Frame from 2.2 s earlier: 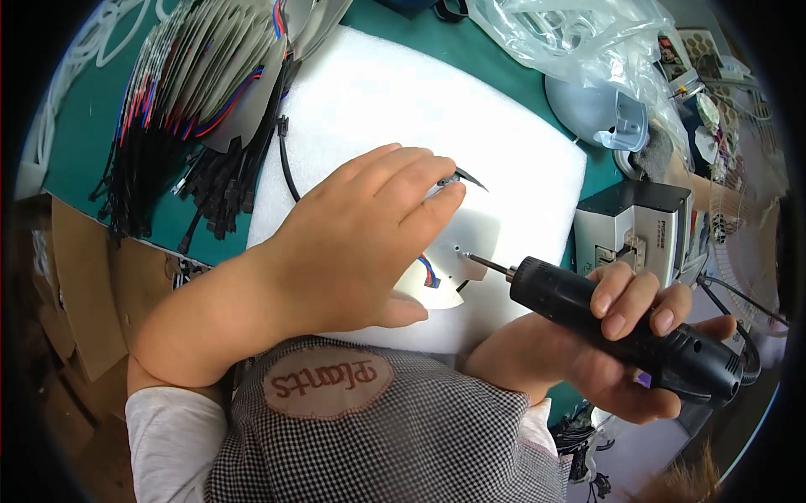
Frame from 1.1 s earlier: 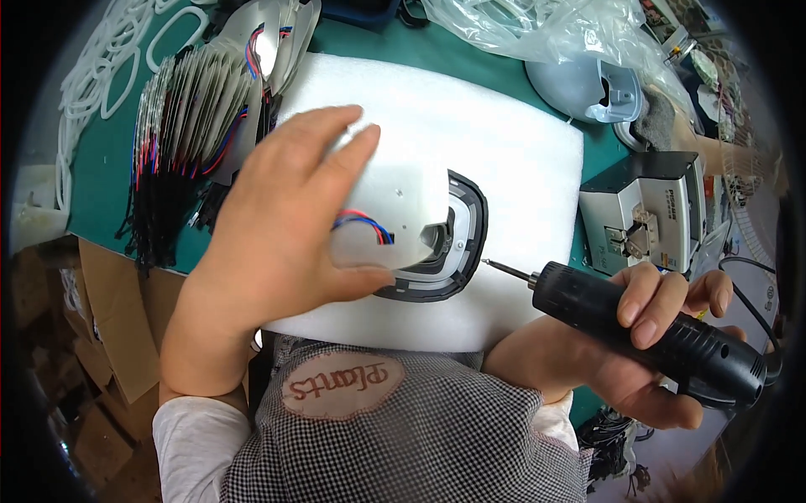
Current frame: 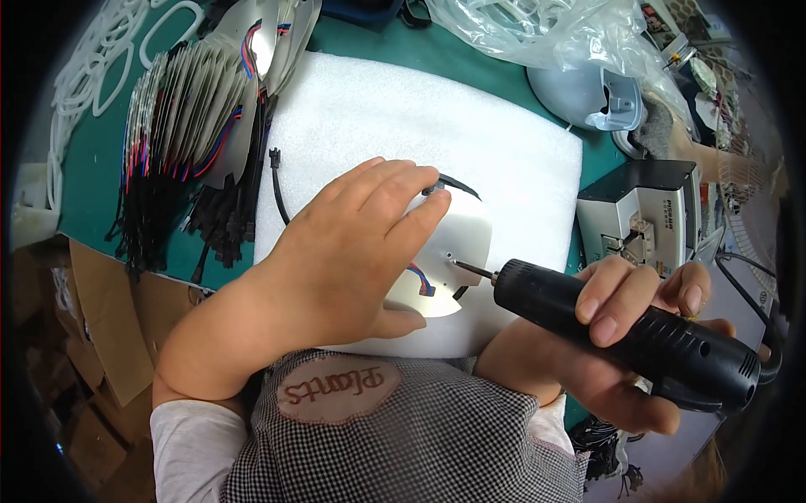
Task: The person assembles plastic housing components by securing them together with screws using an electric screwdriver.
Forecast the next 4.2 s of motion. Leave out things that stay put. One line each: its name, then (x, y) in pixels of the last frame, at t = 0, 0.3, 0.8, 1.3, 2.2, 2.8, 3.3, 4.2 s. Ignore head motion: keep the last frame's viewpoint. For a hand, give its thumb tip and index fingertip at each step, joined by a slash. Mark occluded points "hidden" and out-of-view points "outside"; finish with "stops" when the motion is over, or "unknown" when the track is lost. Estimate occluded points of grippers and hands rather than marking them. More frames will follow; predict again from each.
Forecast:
black electric screwdriver: (620, 332) (617, 332) (611, 359) (640, 391) (638, 388) (634, 333) (631, 323) (642, 317)
metal plate with wires: (424, 249) (423, 248) (419, 247) (414, 240) (419, 247) (430, 240) (428, 240) (355, 179)
left hand: (406, 306)/(449, 200) (406, 306)/(451, 200) (411, 310)/(453, 197) (456, 329)/(464, 291) (425, 316)/(444, 203) (413, 308)/(454, 187) (407, 309)/(455, 190) (336, 256)/(338, 102)
right hand: (643, 454)/(735, 315) (627, 460)/(737, 315) (602, 490)/(729, 378) (655, 499)/(726, 406) (661, 485)/(722, 385) (653, 446)/(740, 318) (641, 442)/(737, 305) (686, 399)/(724, 304)

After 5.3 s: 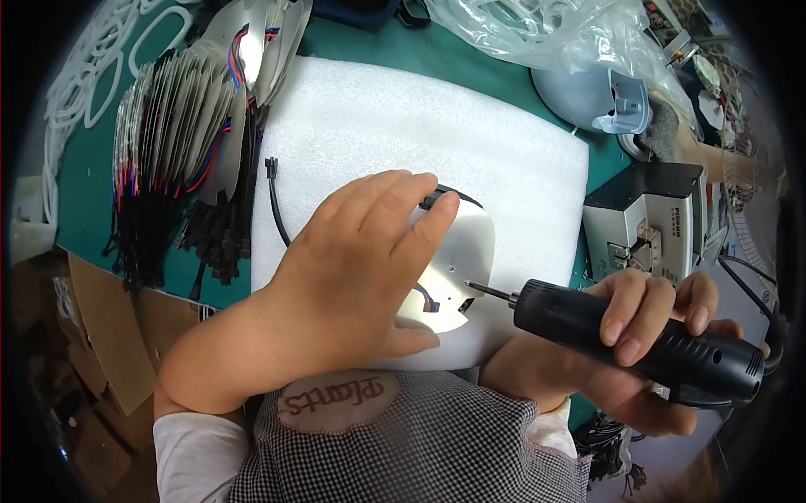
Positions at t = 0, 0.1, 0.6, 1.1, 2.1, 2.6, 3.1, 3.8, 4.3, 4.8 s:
black electric screwdriver: (632, 338) (631, 339) (624, 345) (616, 366) (706, 359) (702, 328) (667, 379) (605, 342) (609, 332) (537, 431)
metal plate with wires: (426, 260) (427, 261) (426, 260) (423, 262) (426, 260) (428, 258) (425, 266) (415, 260) (417, 258) (407, 259)
left hand: (415, 326)/(458, 204) (416, 327)/(461, 207) (414, 327)/(462, 208) (420, 325)/(460, 208) (395, 321)/(448, 204) (397, 325)/(448, 204) (388, 335)/(433, 172) (374, 332)/(408, 181) (373, 320)/(416, 179) (384, 319)/(408, 178)
right hand: (664, 444)/(739, 318) (660, 446)/(739, 319) (628, 465)/(743, 333) (583, 492)/(760, 356) (722, 417)/(748, 361) (733, 355)/(741, 313) (682, 483)/(758, 357) (643, 471)/(736, 264) (633, 468)/(733, 252) outside/(701, 397)

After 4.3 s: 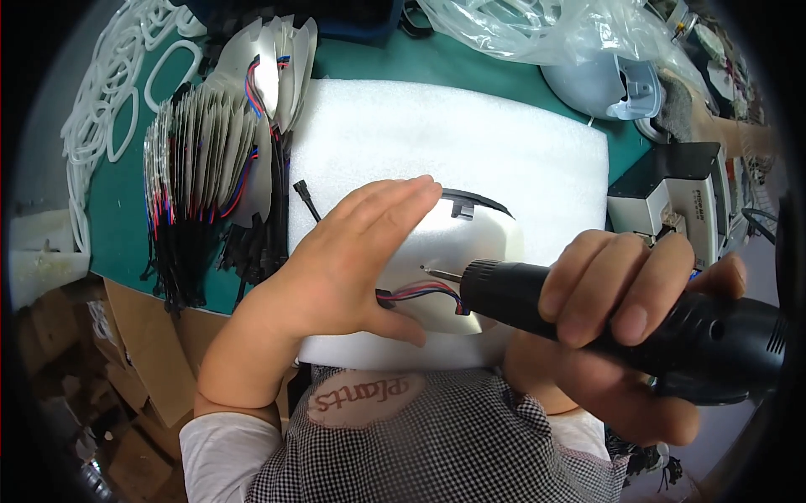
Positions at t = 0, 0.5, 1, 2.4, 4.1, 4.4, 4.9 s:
black electric screwdriver: (623, 327) (543, 422) (527, 433) (624, 163) (577, 143) (582, 142) (577, 136)
metal plate with wires: (447, 264) (438, 265) hidden (431, 338) hidden hidden hidden
black plastic housing with white rim: (447, 254) (437, 258) hidden (434, 324) hidden hidden hidden
right hand: (648, 461)/(742, 240) outside/(685, 396) outside/(644, 393) (683, 153)/(651, 107) (619, 113)/(584, 88) (623, 113)/(587, 84) (600, 105)/(589, 82)

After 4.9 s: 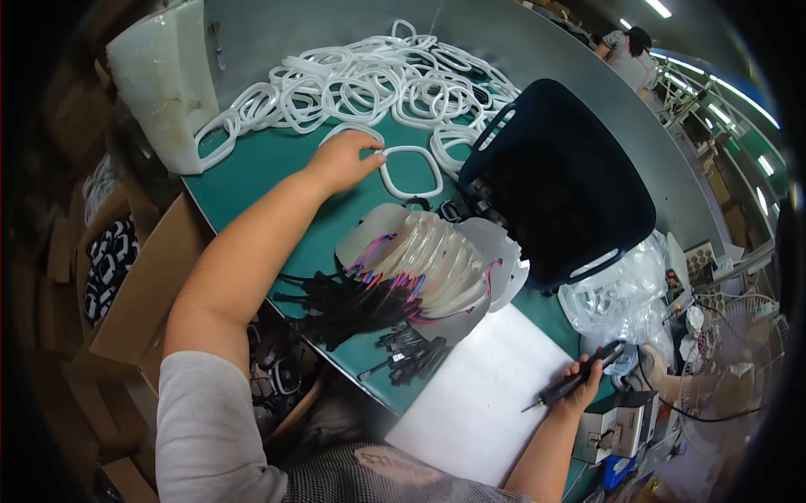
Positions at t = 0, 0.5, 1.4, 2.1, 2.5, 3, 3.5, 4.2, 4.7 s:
black electric screwdriver: (581, 375) (575, 375) (573, 381) (558, 388) (565, 380) (567, 380) (570, 376) (571, 379) (577, 375)
black plastic housing: hidden hidden (438, 69) (443, 55) (464, 76) (462, 89) (459, 79) (395, 74) (350, 149)
black plastic housing with white rim: hidden hidden (491, 91) (491, 91) (491, 91) (491, 91) (489, 84) (440, 85) (360, 204)
white plastic ring: hidden hidden (455, 61) (459, 47) (482, 64) (476, 77) (474, 70) (405, 51) (332, 165)
left hand: (381, 162)/(379, 147) (438, 109)/(435, 97) (451, 71)/(453, 58) (456, 62)/(448, 49) (478, 86)/(496, 70) (474, 102)/(473, 101) (468, 100)/(467, 94) (384, 105)/(388, 93) (338, 233)/(350, 201)
right hand: (602, 363)/(601, 348) (587, 362)/(589, 358) (576, 368)/(566, 375) (570, 371)/(564, 379) (572, 365)/(566, 370) (571, 366)/(566, 368) (572, 364)/(567, 368) (580, 364)/(582, 357) (593, 361)/(592, 350)

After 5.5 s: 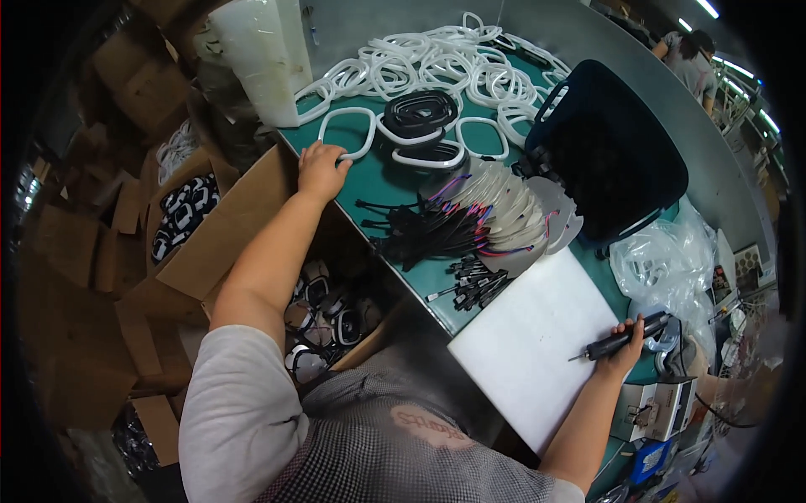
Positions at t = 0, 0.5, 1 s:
black plastic housing: (419, 113) (428, 114) (441, 84)
white plastic ring: (346, 133) (392, 104) (434, 72)
left hand: (350, 164)/(341, 150) (421, 124)/(404, 101) (459, 122)/(438, 102)
right hand: (641, 322)/(639, 314) (638, 325)/(640, 319) (623, 325)/(653, 322)

